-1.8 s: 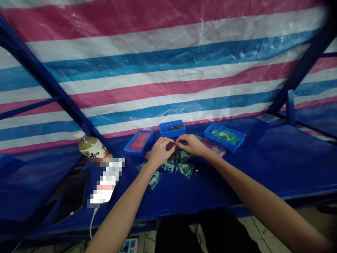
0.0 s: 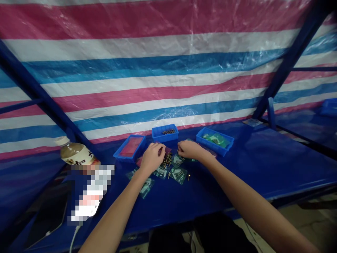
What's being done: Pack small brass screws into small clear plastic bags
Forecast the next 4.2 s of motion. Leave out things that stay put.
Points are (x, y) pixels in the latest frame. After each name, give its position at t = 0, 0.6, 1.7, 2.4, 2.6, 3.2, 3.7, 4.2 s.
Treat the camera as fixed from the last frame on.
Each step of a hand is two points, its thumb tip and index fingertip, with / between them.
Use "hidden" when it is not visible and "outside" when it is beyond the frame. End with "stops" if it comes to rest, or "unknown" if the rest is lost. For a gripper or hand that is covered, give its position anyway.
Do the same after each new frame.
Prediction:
left hand: (164, 149)/(166, 148) (169, 148)/(169, 150) (164, 145)/(166, 143) (166, 147)/(167, 146) (167, 148)/(167, 146) (157, 144)/(156, 145) (157, 146)/(157, 147) (162, 146)/(161, 147)
right hand: (180, 151)/(180, 152) (170, 150)/(170, 150) (172, 147)/(170, 147) (170, 146)/(169, 147) (171, 147)/(169, 149) (170, 138)/(171, 136) (173, 157)/(177, 154) (175, 149)/(177, 151)

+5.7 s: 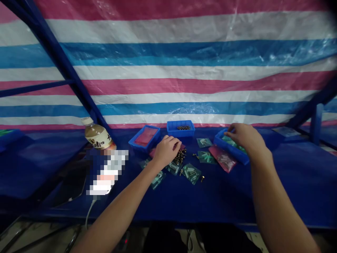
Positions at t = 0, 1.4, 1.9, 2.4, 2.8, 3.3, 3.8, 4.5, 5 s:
left hand: (180, 142)/(180, 145) (182, 146)/(179, 147) (183, 145)/(180, 145) (173, 140)/(171, 141) (176, 141)/(173, 143) (181, 146)/(181, 146) (183, 146)/(184, 144) (176, 144)/(174, 142) (176, 144)/(174, 143)
right hand: (221, 130)/(225, 132) (182, 143)/(181, 145) (183, 144)/(184, 151) (185, 142)/(186, 143) (186, 148)/(186, 148) (182, 144)/(182, 147) (185, 143)/(185, 147) (184, 145)/(183, 145) (192, 154)/(195, 152)

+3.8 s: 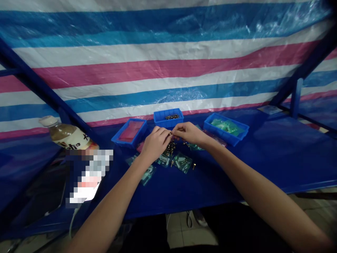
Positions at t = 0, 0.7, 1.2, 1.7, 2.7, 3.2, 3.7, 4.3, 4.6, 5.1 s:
left hand: (171, 136)/(173, 134) (164, 135)/(163, 133) (165, 135)/(162, 134) (170, 134)/(168, 140) (163, 133)/(167, 124) (157, 131)/(159, 123) (162, 131)/(164, 131) (173, 135)/(172, 136) (168, 134)/(168, 131) (160, 135)/(166, 125)
right hand: (173, 132)/(174, 137) (172, 135)/(172, 134) (182, 143)/(186, 141) (179, 137)/(180, 137) (175, 136)/(174, 137) (177, 127)/(178, 122) (178, 141)/(179, 141) (174, 136)/(171, 135) (172, 134)/(171, 134) (176, 142)/(175, 143)

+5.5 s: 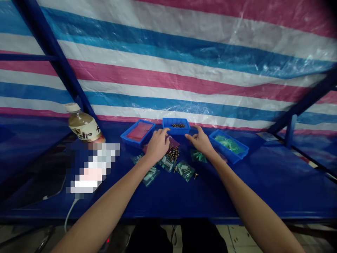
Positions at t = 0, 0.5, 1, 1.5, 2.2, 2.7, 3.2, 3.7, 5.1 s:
small green bag of screws: (199, 157) (199, 157) (199, 157) (199, 157) (199, 157) (199, 157) (198, 156) (196, 156) (181, 137)
left hand: (167, 138)/(171, 131) (168, 138)/(170, 136) (178, 140)/(176, 145) (179, 144)/(176, 142) (178, 147)/(179, 143) (170, 135)/(168, 136) (167, 139)/(167, 138) (167, 140)/(165, 140) (177, 137)/(175, 134)
right hand: (186, 134)/(191, 128) (180, 155)/(179, 153) (181, 145)/(180, 144) (181, 143)/(178, 143) (183, 149)/(182, 151) (184, 138)/(184, 139) (181, 142)/(180, 143) (197, 161)/(196, 152) (181, 139)/(185, 135)

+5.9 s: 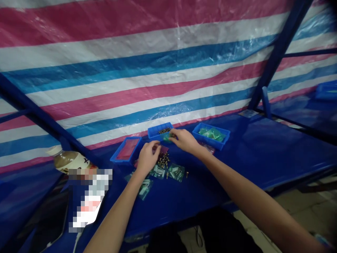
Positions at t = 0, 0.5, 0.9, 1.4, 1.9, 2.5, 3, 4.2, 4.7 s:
small green bag of screws: (167, 138) (202, 130) hidden hidden hidden hidden hidden hidden hidden
small green bag of screws: (183, 141) (183, 141) (183, 141) (178, 138) (173, 136) (159, 138) (163, 143) (166, 148) (163, 147)
right hand: (172, 137)/(171, 136) (204, 122)/(205, 116) (193, 120)/(195, 119) (180, 145)/(178, 138) (175, 139)/(169, 134) (164, 139)/(162, 143) (164, 140)/(163, 139) (164, 145)/(165, 144) (165, 143)/(166, 144)

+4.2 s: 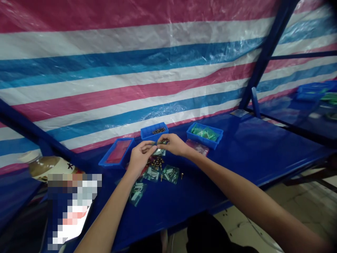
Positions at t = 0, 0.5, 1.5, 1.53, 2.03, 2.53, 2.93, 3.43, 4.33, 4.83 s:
small green bag of screws: (160, 150) (157, 149) (214, 124) (214, 125) (213, 130) (207, 132) hidden hidden hidden hidden
small green bag of screws: (171, 174) (171, 174) (171, 174) (171, 174) (171, 174) (171, 174) (170, 176) (174, 161) stops
left hand: (157, 148)/(155, 144) (159, 150)/(156, 148) (149, 146)/(150, 141) (149, 146)/(150, 141) (156, 152)/(155, 155) (151, 151)/(152, 154) (152, 150)/(153, 153) (155, 155)/(158, 151) (155, 155)/(159, 151) (158, 152)/(158, 150)
right hand: (158, 146)/(158, 145) (158, 144)/(160, 145) (218, 121)/(216, 120) (218, 122)/(216, 121) (216, 128)/(215, 126) (208, 124)/(209, 121) (168, 175)/(177, 167) (175, 164)/(177, 156) (165, 156)/(164, 157) (158, 149)/(158, 153)

